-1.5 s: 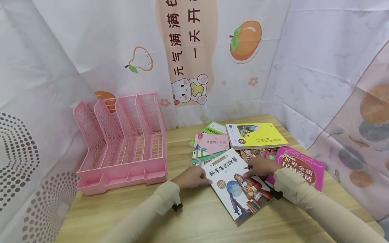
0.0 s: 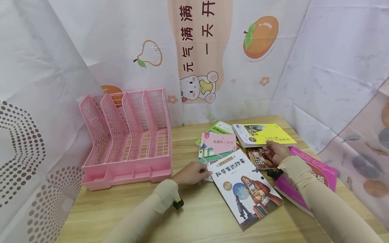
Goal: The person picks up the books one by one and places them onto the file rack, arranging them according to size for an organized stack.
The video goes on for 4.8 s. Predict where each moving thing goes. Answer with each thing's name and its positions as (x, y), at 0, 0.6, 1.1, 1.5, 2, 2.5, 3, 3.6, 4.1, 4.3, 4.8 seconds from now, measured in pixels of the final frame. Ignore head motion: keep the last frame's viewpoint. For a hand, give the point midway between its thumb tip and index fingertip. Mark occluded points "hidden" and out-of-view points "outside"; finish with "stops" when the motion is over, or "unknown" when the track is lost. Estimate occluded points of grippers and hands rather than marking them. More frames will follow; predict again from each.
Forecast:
yellow book: (264, 134) (264, 133) (266, 127) (261, 127) (250, 134) (241, 141) (236, 143) (229, 140) (219, 133) (215, 131) (203, 127)
left hand: (212, 178) (212, 172) (212, 166) (211, 164) (216, 158) (224, 162) (233, 161) (227, 159) (218, 153) (214, 153) (205, 150)
right hand: (271, 142) (271, 137) (278, 135) (277, 133) (268, 135) (259, 138) (254, 139) (252, 142) (252, 143) (246, 145) (234, 148)

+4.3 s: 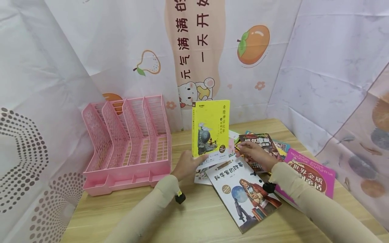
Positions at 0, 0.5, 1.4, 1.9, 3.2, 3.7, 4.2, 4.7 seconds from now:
yellow book: (211, 134) (199, 129) (176, 124) (163, 124) (144, 123) (137, 124) (127, 129) (117, 130)
left hand: (212, 155) (203, 153) (183, 147) (171, 145) (154, 144) (148, 146) (137, 151) (128, 151)
right hand: (243, 147) (232, 151) (213, 156) (198, 162) (169, 162) stops

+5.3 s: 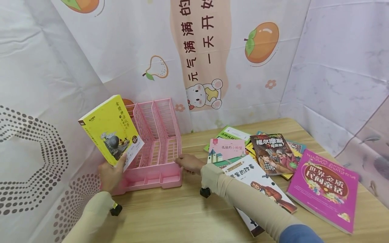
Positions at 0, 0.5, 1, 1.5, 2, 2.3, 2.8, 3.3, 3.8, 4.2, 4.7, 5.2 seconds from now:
yellow book: (112, 133) (95, 139) (93, 139) (105, 137) (106, 136) (106, 137) (103, 133) (109, 135) (110, 135) (109, 136) (110, 133) (116, 140)
left hand: (125, 154) (108, 161) (102, 160) (109, 161) (111, 151) (105, 143) (105, 145) (109, 148) (113, 148) (108, 148) (118, 148) (157, 144)
right hand: (179, 164) (179, 164) (179, 164) (179, 163) (178, 163) (178, 163) (178, 163) (178, 164) (179, 163) (178, 163) (185, 157) (205, 152)

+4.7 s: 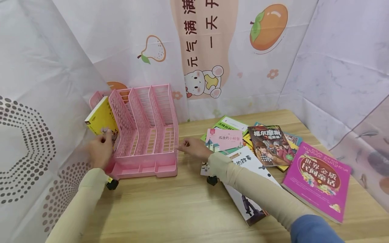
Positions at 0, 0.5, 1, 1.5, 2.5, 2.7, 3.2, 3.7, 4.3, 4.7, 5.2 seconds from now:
yellow book: (102, 122) (108, 131) stops
white book with scientist cover: (249, 180) (249, 180) (249, 180) (249, 180) (252, 186) (249, 182) (245, 169) (240, 164) (222, 148) (210, 137) (191, 128)
left hand: (111, 137) (154, 135) (187, 146) (213, 166) (216, 178) (219, 179) (233, 188) (233, 183) (217, 170) (208, 155) (195, 149)
right hand: (182, 149) (203, 144) (231, 142) (249, 146) (251, 149) (255, 145) (258, 138) (256, 140) (246, 144) (240, 146) (233, 144)

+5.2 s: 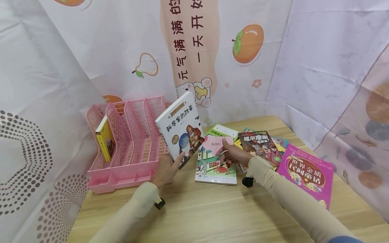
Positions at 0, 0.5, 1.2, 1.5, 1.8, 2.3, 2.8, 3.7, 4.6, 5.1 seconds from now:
white book with scientist cover: (181, 130) (161, 127) (147, 125) (144, 125) (142, 126) (134, 128) (125, 129) (100, 128) (117, 130) (122, 133)
left hand: (187, 154) (172, 151) (160, 148) (157, 147) (155, 147) (145, 151) (137, 154) (114, 152) (118, 151) (127, 149)
right hand: (224, 148) (216, 150) (193, 158) (183, 164) (173, 163) (169, 162) stops

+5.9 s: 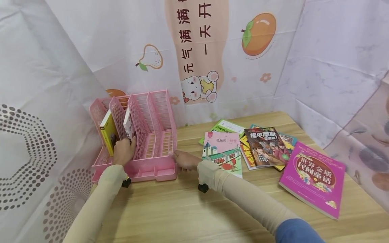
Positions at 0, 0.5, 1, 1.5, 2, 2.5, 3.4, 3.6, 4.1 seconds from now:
light pink book with crab cover: (221, 155) (221, 155) (221, 155) (221, 155) (221, 155) (221, 155) (223, 155) (222, 155) (228, 146)
left hand: (135, 144) (135, 147) (154, 143) (194, 153) (207, 166) (210, 172) (209, 172) (207, 172) (207, 163)
right hand: (175, 158) (177, 157) (186, 146) (206, 142) (236, 142) (248, 151) (241, 157) (241, 155) (250, 146)

